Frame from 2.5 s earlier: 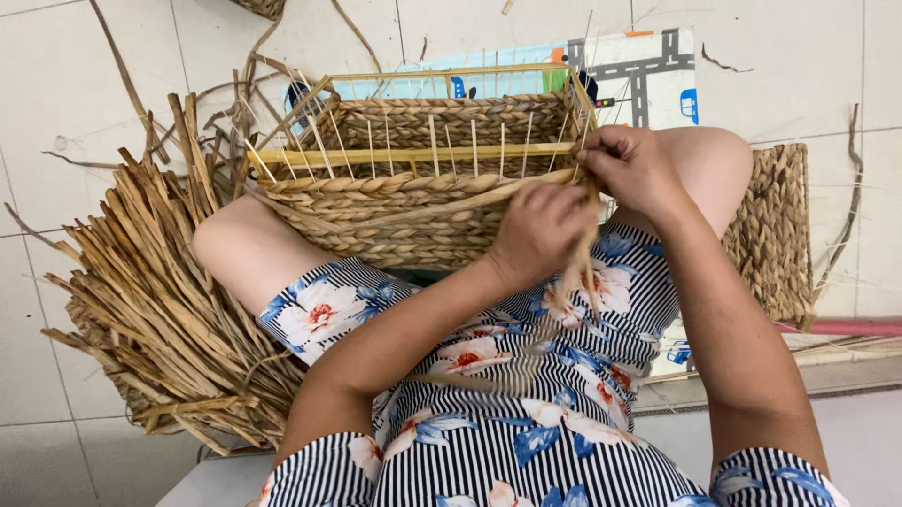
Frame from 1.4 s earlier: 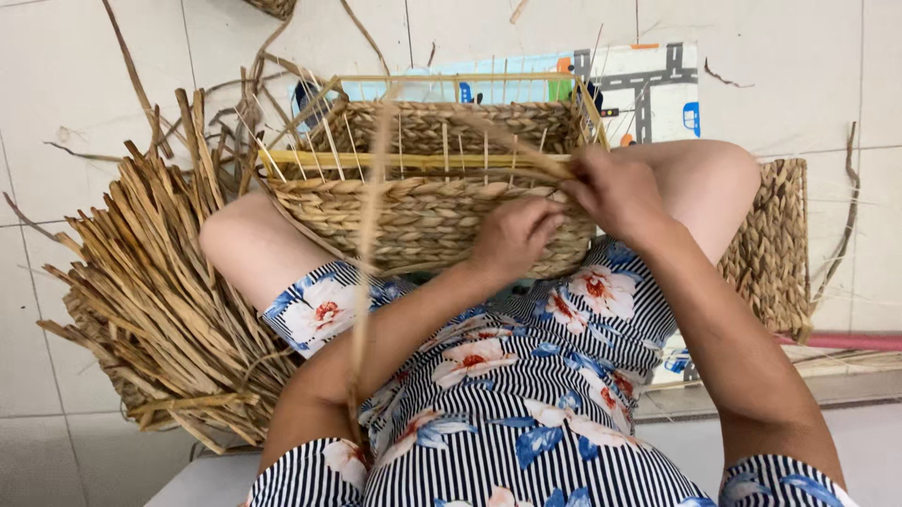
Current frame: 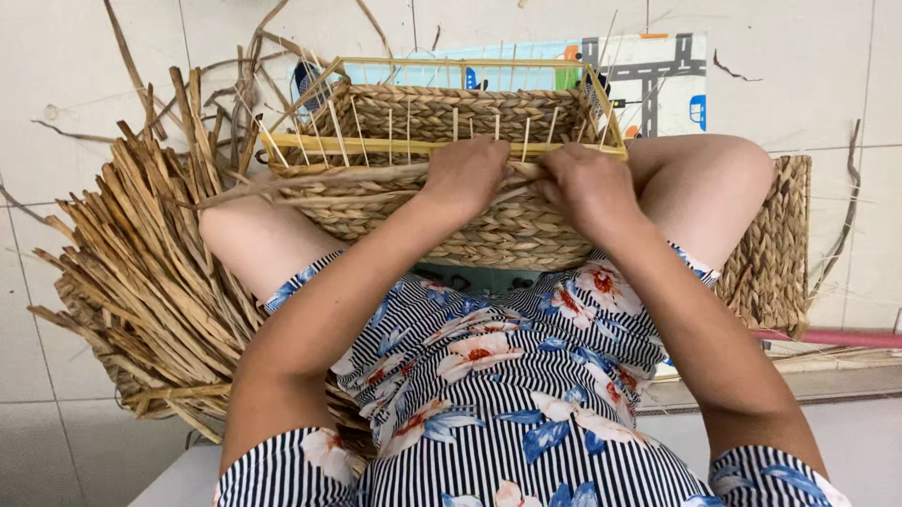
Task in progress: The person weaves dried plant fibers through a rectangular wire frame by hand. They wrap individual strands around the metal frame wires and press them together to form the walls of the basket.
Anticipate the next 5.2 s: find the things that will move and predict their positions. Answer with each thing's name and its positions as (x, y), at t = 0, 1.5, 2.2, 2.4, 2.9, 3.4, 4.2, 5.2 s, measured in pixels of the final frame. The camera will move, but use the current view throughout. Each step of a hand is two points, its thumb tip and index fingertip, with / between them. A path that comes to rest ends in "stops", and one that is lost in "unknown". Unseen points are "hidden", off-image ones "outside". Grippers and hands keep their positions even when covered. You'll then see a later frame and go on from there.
long pale fiber strand: (352, 175) (409, 189) (340, 184) (337, 158) (393, 193) (365, 221) (338, 136) (358, 264)
short pale fiber strand: (338, 199) (348, 253) (334, 238) (329, 233) (317, 221) (316, 231) (351, 164) (328, 196)
left hand: (499, 171)/(488, 171) (506, 226)/(507, 209) (476, 173)/(480, 169) (471, 152)/(475, 128) (523, 179)/(516, 187) (483, 191)/(486, 178) (486, 169)/(490, 159) (460, 186)/(472, 169)
right hand: (543, 182)/(551, 161) (550, 152)/(554, 152) (524, 180)/(530, 168) (522, 178)/(533, 170) (534, 185)/(535, 174) (527, 162)/(525, 156) (506, 174)/(514, 165) (512, 154)/(515, 152)

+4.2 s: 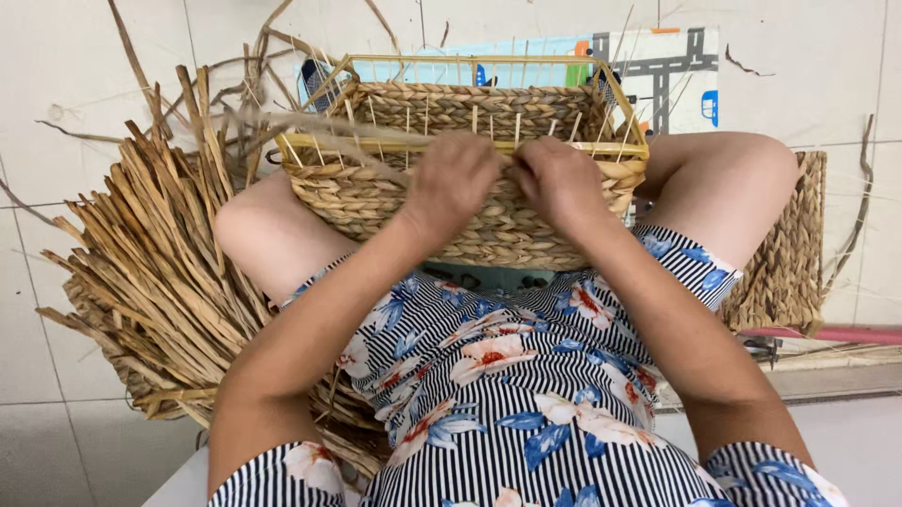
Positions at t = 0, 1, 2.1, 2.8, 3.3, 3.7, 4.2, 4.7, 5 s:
woven basket with wire frame: (465, 166) (461, 160) (463, 158) (460, 161) (463, 154) (468, 155) (494, 174) (497, 171) (493, 165)
long pale fiber strand: (345, 130) (366, 258) (371, 120) (369, 223) (452, 222) (452, 219) (439, 261) (460, 281) (450, 284)
short pale fiber strand: (359, 158) (336, 190) (330, 164) (379, 99) (330, 150) (368, 146) (408, 129) (414, 157) (388, 148)
left hand: (496, 161)/(500, 151) (469, 179)/(481, 161) (449, 178)/(450, 160) (492, 190)/(490, 191) (456, 172)/(462, 162) (445, 250)/(425, 247) (352, 178)/(322, 148) (377, 207)/(328, 168) (485, 191)/(483, 182)
right hand: (515, 166)/(524, 157) (522, 145)/(525, 144) (491, 160)/(501, 154) (493, 157)/(503, 150) (492, 147)/(492, 143) (498, 136)/(498, 133) (537, 128)/(539, 127) (542, 141)/(540, 135) (535, 143)/(534, 140)

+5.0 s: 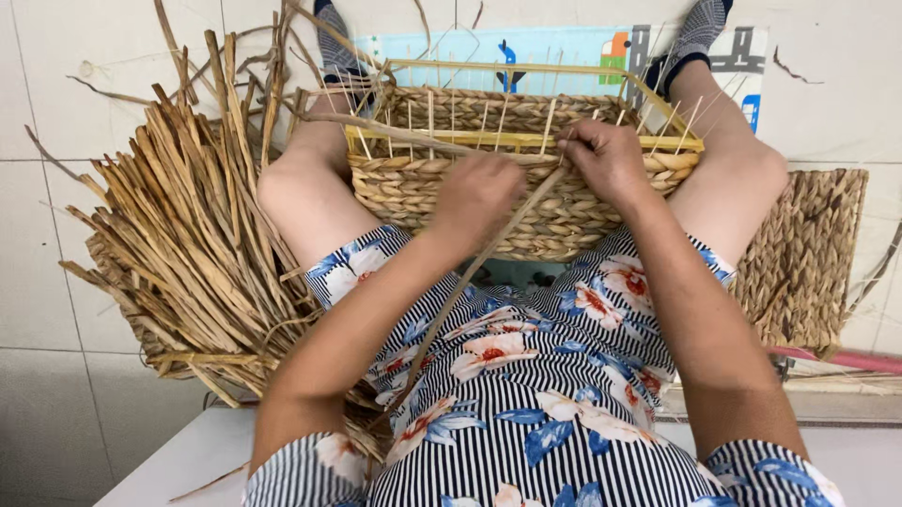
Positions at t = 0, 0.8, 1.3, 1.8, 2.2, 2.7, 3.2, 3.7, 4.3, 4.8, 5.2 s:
long pale fiber strand: (465, 279) (330, 96) (321, 150) (379, 97) (369, 201) (383, 200) (349, 199) (416, 185) (424, 248) (325, 268) (405, 302)
short pale fiber strand: (416, 138) (395, 141) (326, 189) (337, 203) (344, 207) (352, 215) (302, 232) (419, 160) (457, 175) (485, 181) (508, 186)
left hand: (509, 189)/(508, 179) (507, 168)/(510, 155) (524, 158)/(521, 143) (516, 153)/(513, 145) (506, 168)/(509, 156) (508, 190)/(516, 170) (487, 162)/(480, 156) (385, 165)/(366, 163) (437, 190)/(433, 178) (481, 215)/(493, 196) (483, 205)/(478, 189)
right hand: (563, 144)/(562, 141) (534, 165)/(541, 158) (546, 165)/(552, 158) (535, 162)/(530, 156) (536, 138)/(537, 137) (535, 146)/(536, 143) (540, 141)/(550, 137) (518, 170)/(522, 159) (551, 147)/(554, 139) (505, 223)/(501, 204) (557, 170)/(561, 157)

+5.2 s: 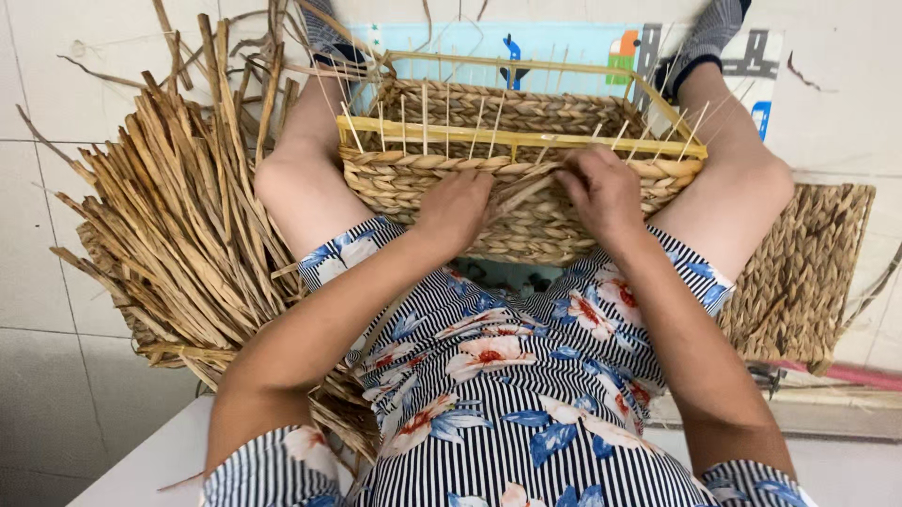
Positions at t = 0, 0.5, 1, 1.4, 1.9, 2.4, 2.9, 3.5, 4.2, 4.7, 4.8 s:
woven basket with wire frame: (519, 161) (520, 160) (524, 146) (527, 135) (520, 150) stops
long pale fiber strand: (402, 299) (441, 252) (461, 236) (468, 223) (444, 240) (444, 240) (444, 240) hidden hidden hidden (529, 174)
short pale fiber strand: (514, 186) (437, 189) (393, 184) (382, 179) (244, 239) (244, 239) (244, 239) (244, 239) (378, 181) (381, 167) (383, 165)
wide golden fiber strand: hidden hidden hidden (157, 201) (146, 154) (449, 171) (452, 175) (379, 192) (384, 196) stops
left hand: (488, 204)/(483, 187) (428, 190)/(418, 190) (157, 233)/(163, 232) (209, 234)/(188, 237) (170, 197)/(158, 172) (374, 189)/(385, 166) (388, 188)/(398, 171) (536, 167)/(533, 159) (552, 165)/(555, 148) (531, 178)/(542, 164) (522, 203)/(522, 175)
right hand: (566, 172)/(570, 159) (569, 147)/(572, 150) (588, 143)/(591, 142) (619, 148)/(620, 149) (552, 146)/(547, 145) (693, 126)/(692, 131) (623, 162)/(622, 129) (561, 173)/(563, 156) (561, 186)/(561, 177) (560, 138)/(561, 137) (558, 139)/(559, 138)

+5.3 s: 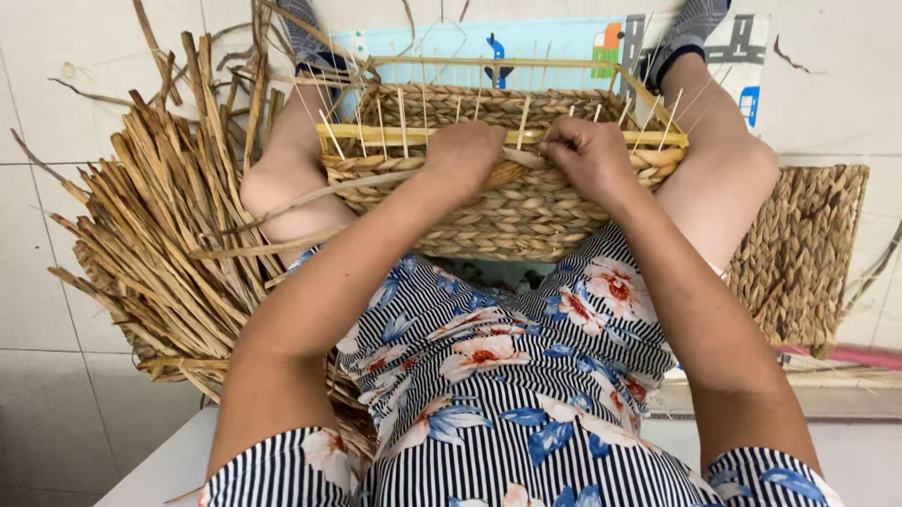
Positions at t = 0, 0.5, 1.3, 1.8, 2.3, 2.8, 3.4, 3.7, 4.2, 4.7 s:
woven basket with wire frame: (500, 161) (500, 161) (502, 157) (502, 161) (500, 162) (504, 165) (505, 155) (506, 157) (516, 149) (513, 139)
long pale fiber strand: (519, 158) (388, 96) (365, 217) (376, 216) (316, 239) (357, 225) (422, 202) (457, 190) (426, 197) (421, 176)
short pale fiber strand: (359, 183) (359, 190) (344, 226) (369, 199) (330, 208) (351, 214) (328, 201) (437, 179) (426, 181) (411, 174)
wide golden fiber strand: (331, 235) (359, 232) (436, 249) (371, 280) (302, 155) (362, 75) (671, 84) (682, 227) (725, 186) (693, 247)
left hand: (483, 152)/(486, 148) (507, 159)/(509, 145) (479, 162)/(486, 153) (513, 200)/(500, 194) (455, 162)/(461, 154) (482, 181)/(479, 168) (506, 134)/(513, 126) (513, 131)/(514, 117) (507, 155)/(521, 154) (500, 143)/(509, 149)
right hand: (544, 144)/(546, 139) (525, 156)/(532, 151) (527, 145)/(527, 144) (528, 146)/(528, 141) (529, 141)/(533, 140) (507, 158)/(513, 149) (516, 164)/(523, 145) (522, 165)/(523, 152) (512, 164)/(515, 155) (516, 151)/(522, 137)

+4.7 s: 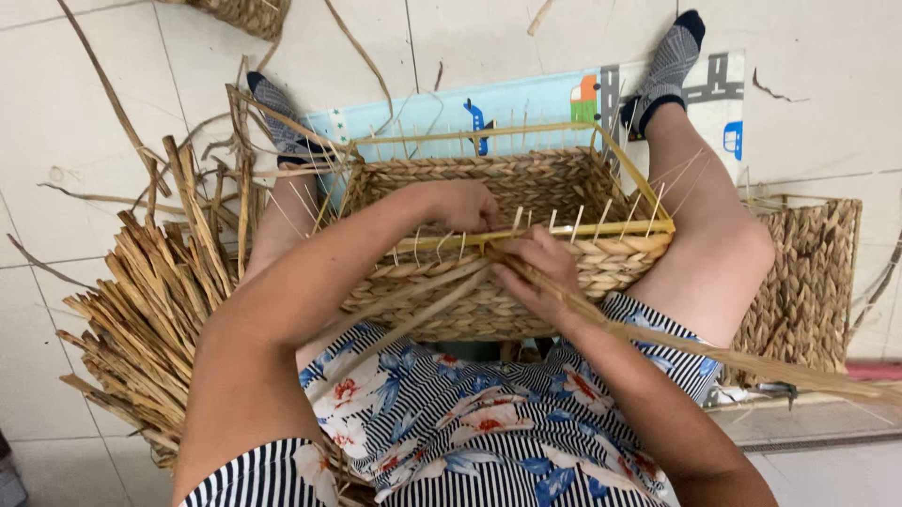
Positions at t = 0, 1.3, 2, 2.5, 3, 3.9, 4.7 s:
woven basket with wire frame: (496, 231) (499, 224) (499, 231) (492, 244) (494, 263) (499, 243) (494, 246)
long pale fiber strand: (402, 328) (386, 328) (386, 328) (386, 328) (441, 336) (416, 434) (409, 413)
short pale fiber strand: (395, 297) (389, 291) (389, 291) (389, 291) (399, 348) (413, 426) (412, 379)
wide golden fiber strand: (691, 348) (461, 186) (233, 156) (304, 178) (336, 213) (458, 388) (310, 392)
left hand: (485, 231)/(494, 233) (437, 183)/(452, 182) (458, 224)/(467, 217) (456, 223)/(466, 221) (448, 335)/(438, 301) (479, 282)/(480, 250) (425, 257)/(436, 254)
right hand: (499, 259)/(504, 245) (512, 250)/(519, 242) (502, 242)/(515, 241) (450, 270)/(445, 254) (492, 297)/(482, 264) (475, 477)/(455, 434) (492, 258)/(476, 220)

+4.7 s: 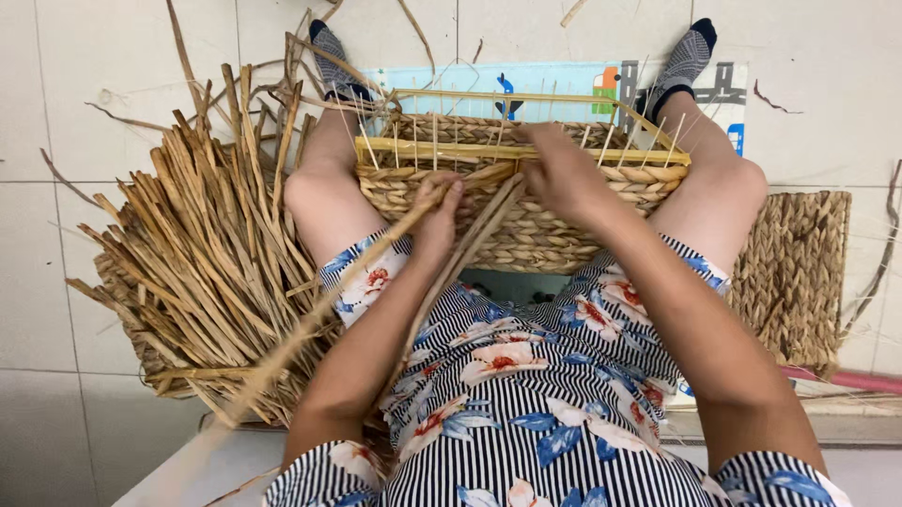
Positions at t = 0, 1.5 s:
long pale fiber strand: (444, 282) (405, 100)
wide golden fiber strand: (338, 289) (337, 256)
left hand: (458, 182)/(466, 186) (497, 227)/(501, 210)
right hand: (527, 169)/(516, 135) (502, 181)/(511, 177)

